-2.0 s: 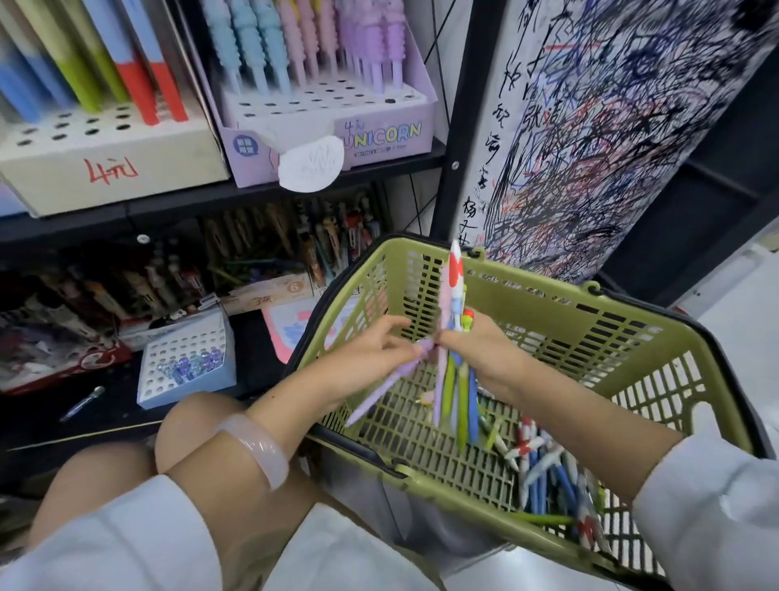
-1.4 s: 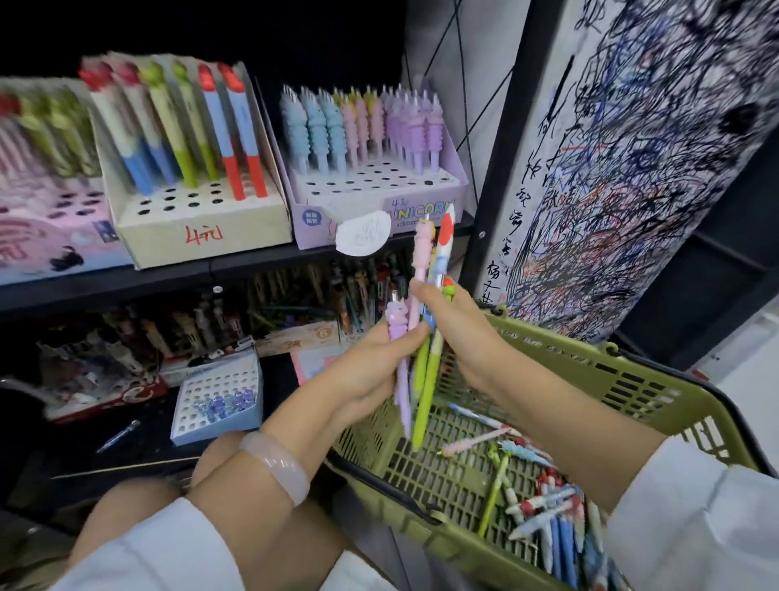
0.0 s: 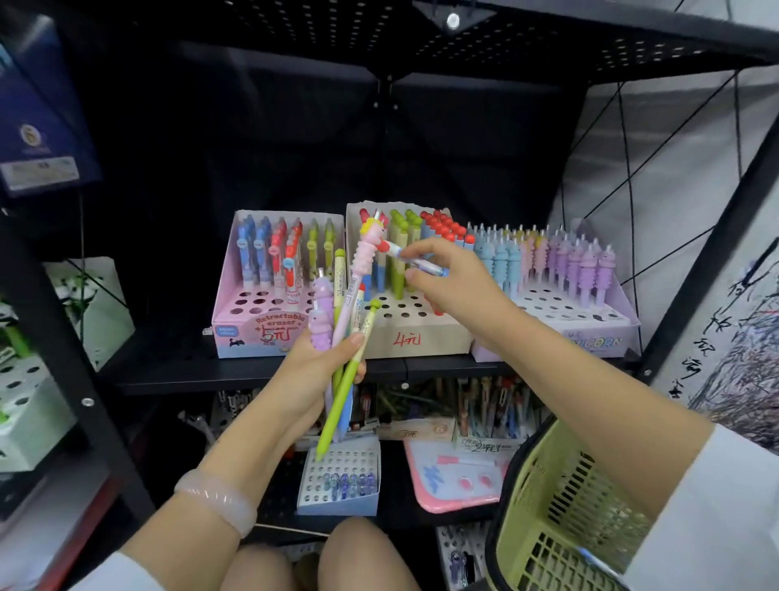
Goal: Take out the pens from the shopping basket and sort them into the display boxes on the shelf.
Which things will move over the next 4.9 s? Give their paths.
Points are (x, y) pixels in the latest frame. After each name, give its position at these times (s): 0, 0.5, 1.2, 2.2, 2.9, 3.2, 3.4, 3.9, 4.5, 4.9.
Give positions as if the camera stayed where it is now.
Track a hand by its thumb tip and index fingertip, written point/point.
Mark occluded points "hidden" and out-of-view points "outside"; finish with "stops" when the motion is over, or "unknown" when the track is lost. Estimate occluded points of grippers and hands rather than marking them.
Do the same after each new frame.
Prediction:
blue, white and red retractable pen: (411, 258) (374, 264) (247, 247) hidden (241, 264) stops
pink unicorn pen: (357, 278) (308, 262) (172, 262) (206, 252) (554, 222) (560, 243) (548, 252) (534, 260) stops
green and cream ball-top pen: (347, 381) (305, 372) (191, 369) (224, 369) (438, 351) (469, 347) (471, 342) (464, 341) (439, 334) (422, 226)
blue and white pen with red ball top: (349, 372) (309, 358) (190, 349) (225, 350) (443, 328) (474, 326) (476, 321) (469, 319) (435, 302) (347, 324)
green and cream ball-top pen: (338, 311) (291, 297) (165, 303) (203, 299) (432, 285) (466, 285) (466, 281) (458, 283) (420, 276) (327, 287)
purple unicorn pen: (323, 311) (276, 304) (147, 305) (183, 297) (416, 285) (450, 280) (451, 277) (442, 279) (404, 284) (310, 293)
purple unicorn pen: (323, 351) (278, 341) (157, 339) (190, 334) (416, 326) (448, 322) (451, 317) (443, 320) (413, 327) (321, 333)
left hand: (363, 334)/(368, 330) (319, 320)/(325, 323) (198, 315)/(204, 313) (233, 315)/(238, 304) (454, 302)/(449, 290) (486, 301)/(478, 283) (487, 296)/(480, 280) (478, 297)/(475, 277) (444, 284)/(432, 265) (346, 291)/(343, 284)
right hand: (407, 268)/(396, 254) (383, 251)/(399, 253) (241, 226)/(251, 210) (205, 210)/(203, 230) (559, 182)/(558, 204) (565, 217)/(574, 226) (556, 228)/(564, 240) (545, 270)/(546, 269) (444, 281)/(443, 296) (429, 182)/(435, 195)

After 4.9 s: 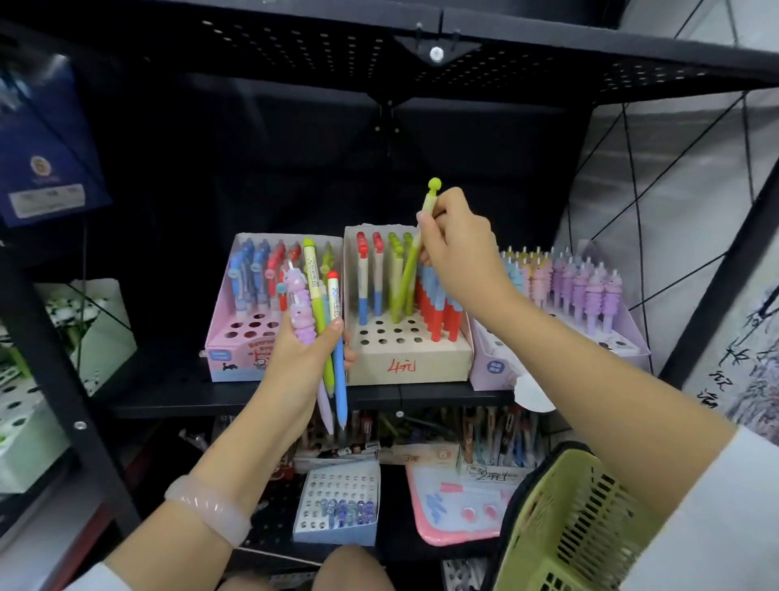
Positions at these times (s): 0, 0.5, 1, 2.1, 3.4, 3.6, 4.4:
green and cream ball-top pen: (414, 252) (413, 270) (414, 268) hidden hidden hidden (415, 286)
blue and white pen with red ball top: (337, 351) (331, 358) (333, 361) (358, 359) (366, 288) stops
green and cream ball-top pen: (319, 313) (311, 323) (313, 325) (339, 323) (328, 329) (335, 332) (405, 279)
light blue unicorn pen: hidden hidden hidden hidden (340, 385) (344, 387) (340, 357)
purple unicorn pen: (302, 319) (295, 330) (297, 330) (324, 329) (312, 337) (319, 338) (322, 339)
purple unicorn pen: (312, 359) (306, 368) (308, 369) (330, 370) (318, 376) stops
left hand: (338, 317)/(335, 309) (329, 327)/(326, 316) (331, 329)/(329, 317) (358, 326)/(355, 313) (346, 334)/(344, 321) (353, 336)/(355, 323) (346, 335)/(354, 329)
right hand: (421, 209)/(427, 222) (414, 227)/(426, 240) (417, 227)/(425, 245) (351, 303)/(353, 318) (336, 268)/(347, 296) (320, 290)/(333, 298) (404, 248)/(413, 247)

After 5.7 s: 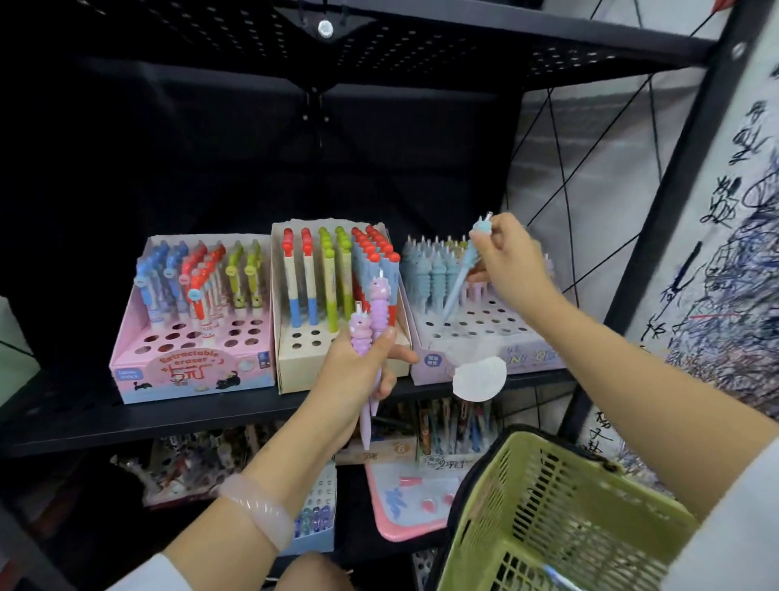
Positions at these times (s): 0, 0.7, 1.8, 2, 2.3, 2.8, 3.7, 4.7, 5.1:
light blue unicorn pen: (466, 268) (433, 281) (428, 287) stops
purple unicorn pen: (377, 335) (378, 334) (552, 278) (539, 290) hidden hidden (541, 295) stops
purple unicorn pen: (363, 375) (357, 378) (428, 375) (429, 371) (435, 353) (543, 268) (558, 296) hidden hidden
left hand: (390, 324)/(396, 336) (386, 329)/(393, 336) (436, 341)/(438, 341) (432, 343)/(444, 341) (442, 323)/(445, 308) (463, 335)/(467, 311) (468, 355)/(484, 334) (573, 581)/(598, 586) (571, 578)/(596, 581)
right hand: (474, 229)/(476, 235) (424, 264)/(435, 260) (550, 253)/(552, 252) (530, 285)/(537, 283) (515, 269)/(520, 261) (548, 236)/(546, 246) (559, 295)/(562, 305) outside outside

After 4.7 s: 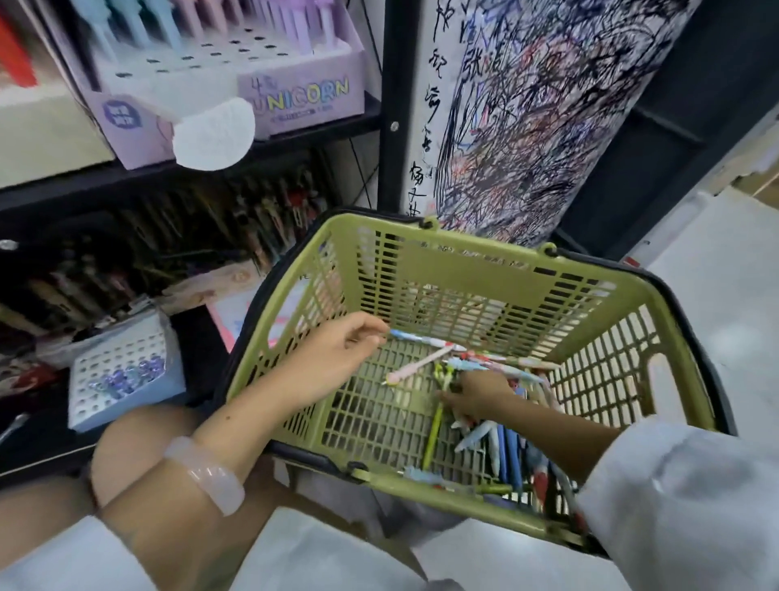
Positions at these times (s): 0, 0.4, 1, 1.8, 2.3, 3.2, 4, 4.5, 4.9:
green and cream ball-top pen: (437, 417) (456, 391) (471, 408) (416, 325) (340, 254) outside outside outside outside
green and white retractable pen: hidden (446, 355) (437, 334) (418, 294) (332, 210) outside outside outside outside
blue, white and red retractable pen: (477, 435) (477, 435) (482, 414) (401, 302) (291, 200) outside outside outside outside
red and white retractable pen: hidden hidden hidden (395, 345) (312, 272) outside outside outside outside
blue and white pen with red ball top: hidden hidden hidden (384, 346) (296, 278) outside outside outside outside
left hand: (381, 333)/(399, 329) (379, 331)/(399, 326) (371, 333)/(391, 326) (401, 337)/(382, 300) (350, 276)/(357, 250) outside outside outside outside
right hand: (440, 391)/(468, 408) (443, 369)/(450, 361) (465, 416)/(491, 392) (372, 317)/(367, 316) (264, 239)/(264, 251) outside outside outside outside

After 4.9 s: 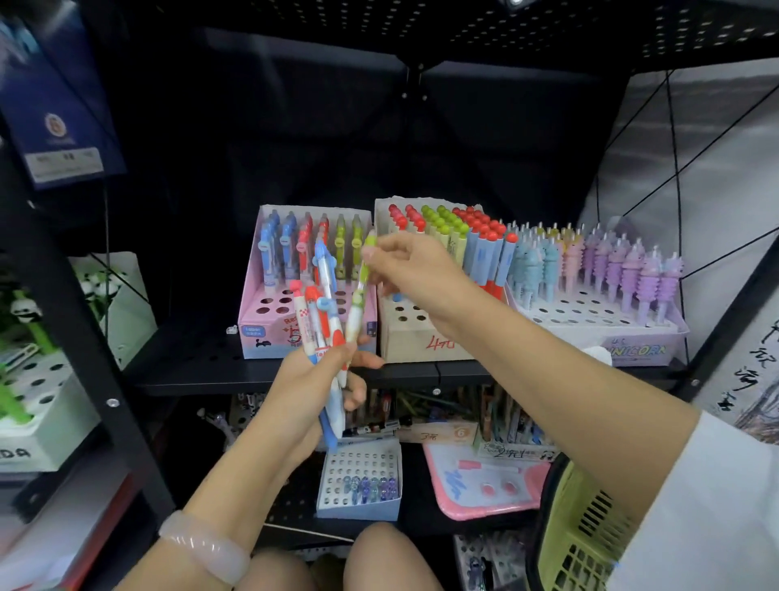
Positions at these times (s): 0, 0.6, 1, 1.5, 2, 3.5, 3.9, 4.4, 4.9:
green and white retractable pen: (359, 299) (346, 249) (340, 261) stops
blue, white and red retractable pen: (329, 305) (280, 312) (280, 313) (279, 321) (276, 236) (286, 258) stops
red and white retractable pen: (326, 359) (271, 365) (271, 365) (259, 367) (242, 373) (274, 368) (306, 232) (302, 269) (300, 268)
red and white retractable pen: hidden hidden hidden hidden (234, 361) (259, 363) (258, 373) (260, 371) (282, 353)
blue and white pen with red ball top: (314, 366) (261, 372) (261, 373) (255, 380) (227, 387) (250, 377) (245, 385) (236, 383) (255, 376)
left hand: (350, 342)/(368, 342) (301, 345)/(301, 358) (303, 349)/(298, 366) (299, 346)/(299, 363) (255, 336)/(261, 368) (279, 327)/(288, 360) (254, 331)/(273, 355) (263, 338)/(267, 355) (298, 340)/(278, 360)
right hand: (363, 248)/(362, 254) (344, 216)/(355, 219) (342, 253)/(353, 265) (299, 245)/(268, 246) (281, 179)/(289, 183) (269, 304)/(265, 329) (312, 180)/(318, 181) (286, 245)/(307, 238) (255, 301)/(284, 300)

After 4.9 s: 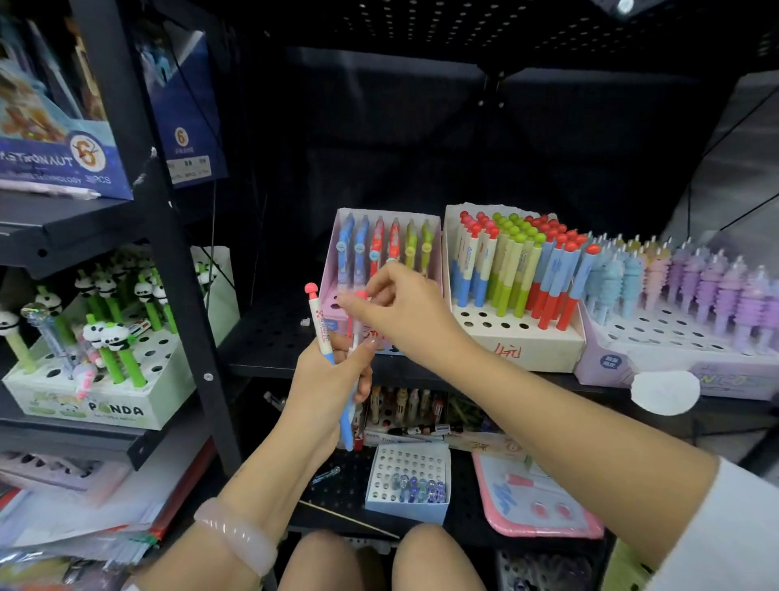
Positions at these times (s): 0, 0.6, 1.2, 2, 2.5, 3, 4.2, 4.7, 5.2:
red and white retractable pen: (355, 347) (409, 267) (391, 274) (395, 276) (395, 276) (395, 276) hidden hidden hidden
blue and white pen with red ball top: (331, 366) (345, 377) (331, 370) (424, 309) (488, 251) (487, 261) hidden hidden hidden
left hand: (370, 336)/(352, 353) (364, 330)/(368, 352) (336, 334)/(357, 332) (411, 332)/(423, 323) (435, 349)/(442, 329) (440, 354)/(450, 332) outside outside outside
right hand: (337, 297)/(361, 298) (426, 213)/(427, 207) (372, 247)/(380, 236) (432, 268)/(435, 275) (492, 218)/(499, 226) (469, 268)/(476, 271) outside outside outside

